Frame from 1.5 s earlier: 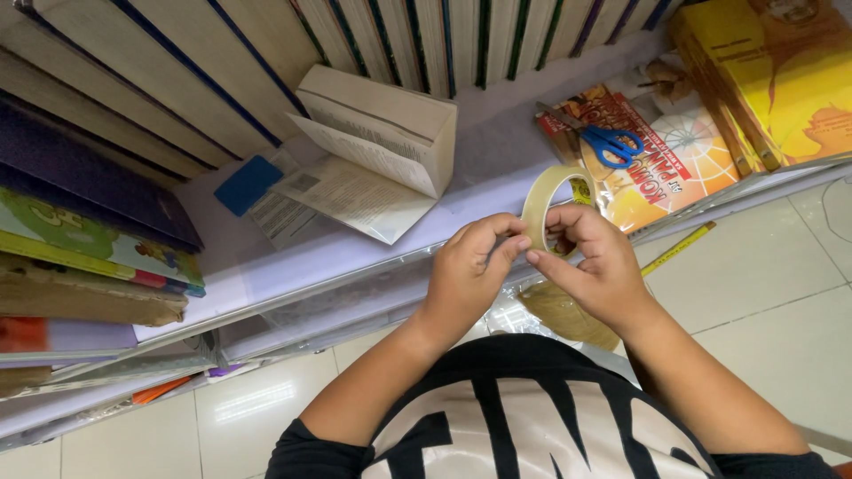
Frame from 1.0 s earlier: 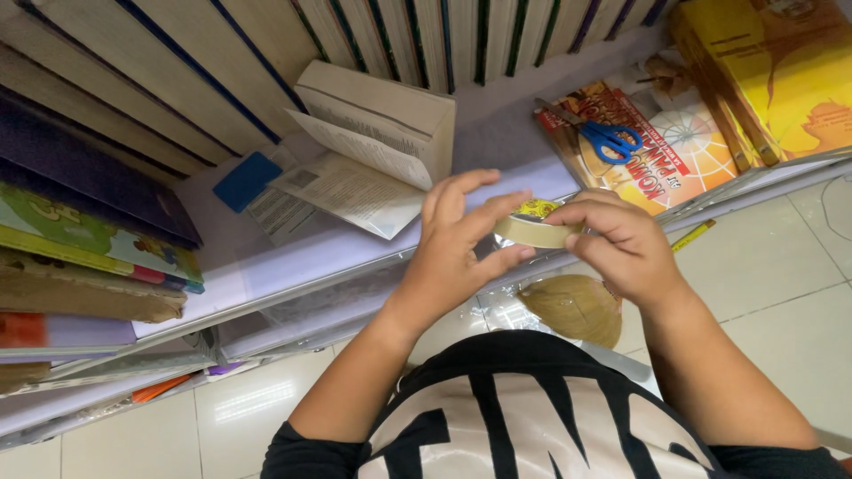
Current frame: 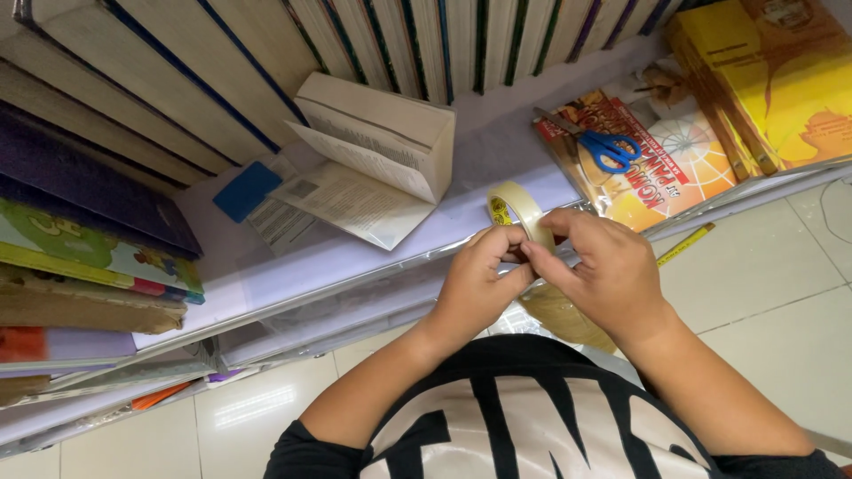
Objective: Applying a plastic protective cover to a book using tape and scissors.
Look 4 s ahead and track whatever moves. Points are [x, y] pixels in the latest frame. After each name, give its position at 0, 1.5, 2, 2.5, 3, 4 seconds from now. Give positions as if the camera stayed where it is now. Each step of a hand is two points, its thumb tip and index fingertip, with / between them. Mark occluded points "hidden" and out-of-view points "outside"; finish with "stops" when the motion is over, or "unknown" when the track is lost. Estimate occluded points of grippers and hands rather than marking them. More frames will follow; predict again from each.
roll of clear tape: [519, 220] [543, 229] [531, 225] [523, 203] [510, 201] [510, 201]
blue-handled scissors: [592, 142] [592, 142] [592, 142] [592, 142] [581, 131] [484, 204]
left hand: [537, 265]/[529, 245] [511, 251]/[511, 239] [504, 249]/[494, 236] [474, 243]/[464, 241] [471, 249]/[455, 246] [454, 249]/[446, 246]
right hand: [529, 247]/[545, 225] [521, 270]/[526, 241] [541, 281]/[531, 235] [511, 248]/[512, 200] [608, 151]/[617, 139] [524, 185]/[492, 182]

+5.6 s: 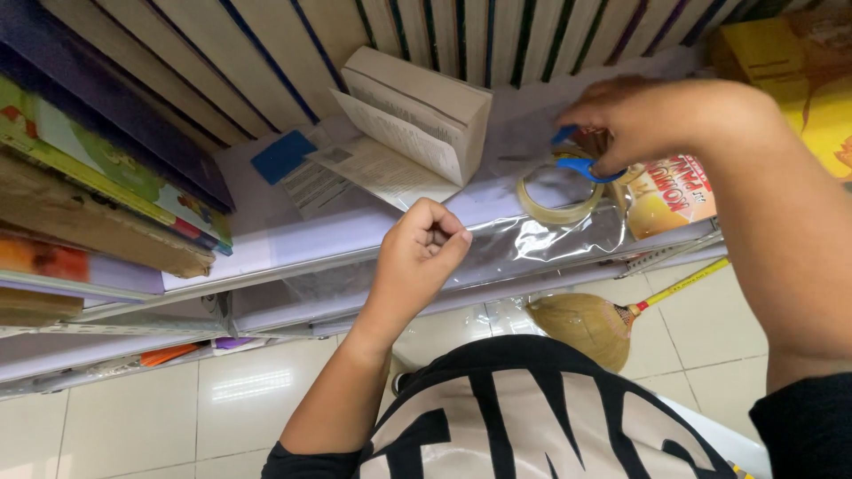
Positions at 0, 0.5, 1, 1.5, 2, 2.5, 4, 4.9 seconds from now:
blue-handled scissors: [564, 158] [586, 154] stops
cut strip of clear tape: [469, 232] [461, 184] [418, 208] [426, 196] [433, 216] [433, 209] [436, 232] [419, 239]
left hand: [467, 235]/[455, 233] [460, 193]/[446, 174] [407, 229]/[401, 209] [413, 264]/[418, 240] [413, 256]/[411, 255] [416, 246]/[418, 240] [422, 260]/[426, 234] [423, 247]/[424, 242]
right hand: [607, 178]/[557, 127] [478, 210]/[469, 181] [429, 211]/[428, 210] [440, 200]/[428, 179] [452, 213]/[448, 199] [443, 247]/[439, 191] [444, 235]/[453, 233] [434, 249]/[428, 227]

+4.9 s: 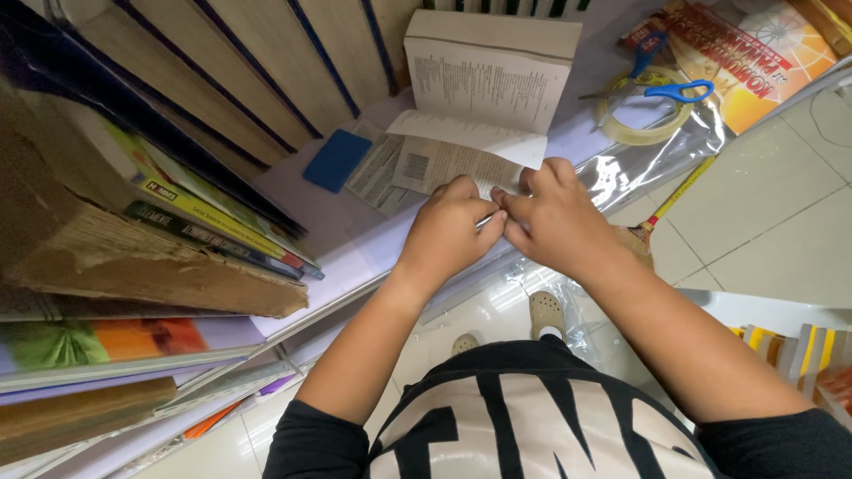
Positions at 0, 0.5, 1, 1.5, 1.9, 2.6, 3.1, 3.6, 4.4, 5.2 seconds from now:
blue-handled scissors: [646, 84] [646, 84] [646, 84] [646, 84] [646, 84] [646, 84] [646, 84] [646, 84] [646, 84] [610, 96]
thick tan paperback book: [477, 109] [470, 106] [492, 103] [485, 150] [469, 159] [452, 161] [463, 171] [495, 156] [569, 156] [534, 127]
left hand: [502, 219]/[499, 215] [478, 225]/[481, 187] [465, 202]/[481, 174] [470, 171]/[495, 73] [479, 231]/[469, 169] [463, 231]/[443, 215] [488, 231]/[448, 212] [471, 233]/[462, 170] [562, 232]/[509, 151] [498, 198]/[488, 130]
right hand: [508, 220]/[497, 199] [497, 232]/[498, 208] [535, 148]/[592, 16] [532, 187]/[515, 132] [565, 174]/[562, 108] [491, 142]/[501, 125] [524, 161]/[499, 123] [577, 189]/[548, 122] [608, 208]/[559, 114] [638, 110]/[616, 58]

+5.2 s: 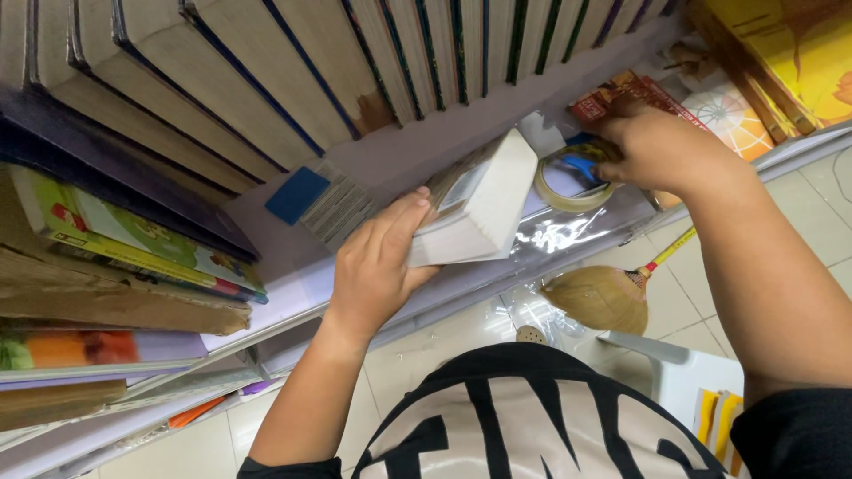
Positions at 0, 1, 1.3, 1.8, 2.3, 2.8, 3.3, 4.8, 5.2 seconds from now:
blue-handled scissors: [582, 158] [560, 198] [558, 187] [566, 201] [570, 203] [607, 179] [536, 230] [549, 204] [562, 195]
thick tan paperback book: [473, 202] [462, 189] [460, 193] [455, 211] [462, 232] [451, 217] [392, 198] [439, 211] [446, 215]
left hand: [444, 260]/[425, 204] [438, 252]/[412, 195] [439, 260]/[410, 200] [432, 266]/[404, 214] [438, 285]/[409, 225] [416, 286]/[401, 219] [340, 213]/[377, 191] [377, 211]/[422, 205] [377, 209]/[428, 205]
right hand: [604, 177]/[588, 125] [573, 228]/[562, 185] [579, 223]/[564, 185] [594, 237]/[574, 198] [594, 243]/[576, 197] [632, 220]/[602, 179] [537, 280]/[543, 209] [574, 238]/[559, 195] [589, 222]/[573, 179]

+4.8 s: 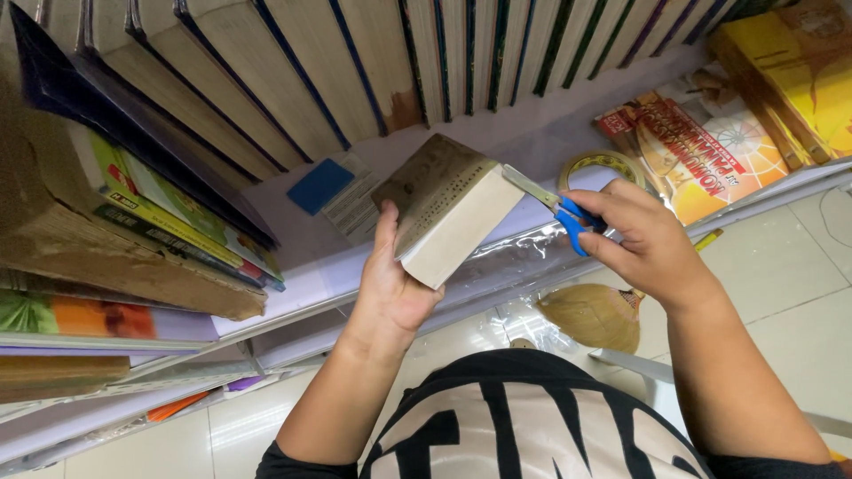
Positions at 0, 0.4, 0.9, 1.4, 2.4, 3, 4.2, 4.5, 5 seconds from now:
blue-handled scissors: [559, 208] [572, 200] [587, 198] [590, 197] [641, 157] [668, 136] stops
thick tan paperback book: [447, 209] [454, 213] [451, 198] [453, 200] [430, 177] [424, 209] [446, 206] stops
left hand: [387, 204]/[431, 202] [387, 202]/[437, 202] [383, 167]/[443, 173] [390, 167]/[435, 170] [397, 183]/[416, 179] [426, 257]/[418, 254] [406, 292]/[422, 254] [412, 294]/[414, 255] [457, 260]/[414, 171]
right hand: [580, 243]/[569, 199] [595, 228]/[584, 184] [628, 217]/[597, 171] [638, 197]/[604, 170] [537, 152]/[528, 112] [475, 165]/[459, 145] [459, 276]/[441, 214] [468, 270]/[464, 197] [441, 190]/[461, 140]

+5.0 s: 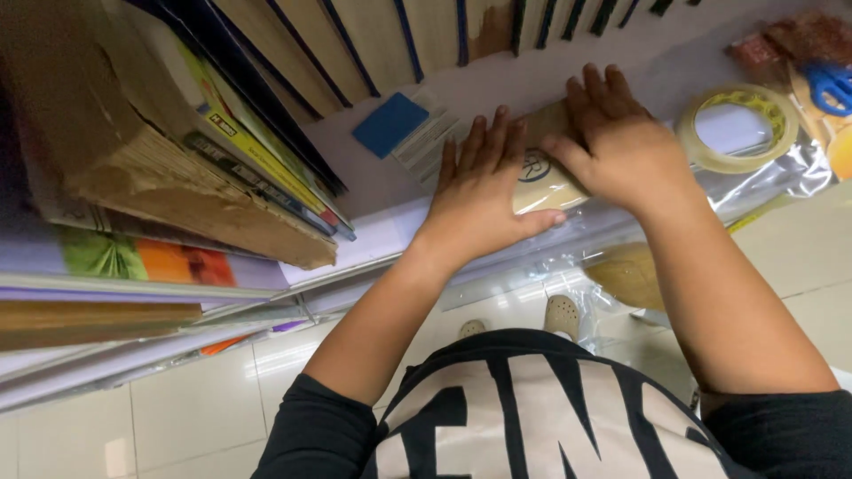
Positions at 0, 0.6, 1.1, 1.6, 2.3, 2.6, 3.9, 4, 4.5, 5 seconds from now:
blue-handled scissors: [821, 80] [821, 80] [821, 80] [821, 80] [821, 80] [821, 80] [821, 80] [821, 80] [802, 109] [795, 101]
thick tan paperback book: [539, 162] [539, 162] [539, 162] [539, 162] [600, 159] [617, 144] [558, 182] [557, 182] [562, 183] [568, 185]
left hand: [560, 222]/[520, 121] [556, 221]/[520, 127] [536, 245]/[573, 183] [523, 245]/[553, 182] [598, 223]/[615, 182] [625, 215]/[638, 174] [586, 164]/[598, 107] [586, 165]/[597, 113] [583, 171]/[592, 143] [579, 168]/[590, 141]
right hand: [548, 145]/[570, 90] [607, 93]/[631, 41] [771, 118]/[771, 94] [701, 183]/[692, 142] [689, 171]/[715, 120] [696, 164]/[651, 170] [682, 172]/[682, 130] [691, 166]/[693, 126] [822, 135]/[831, 113] [809, 132]/[818, 122]

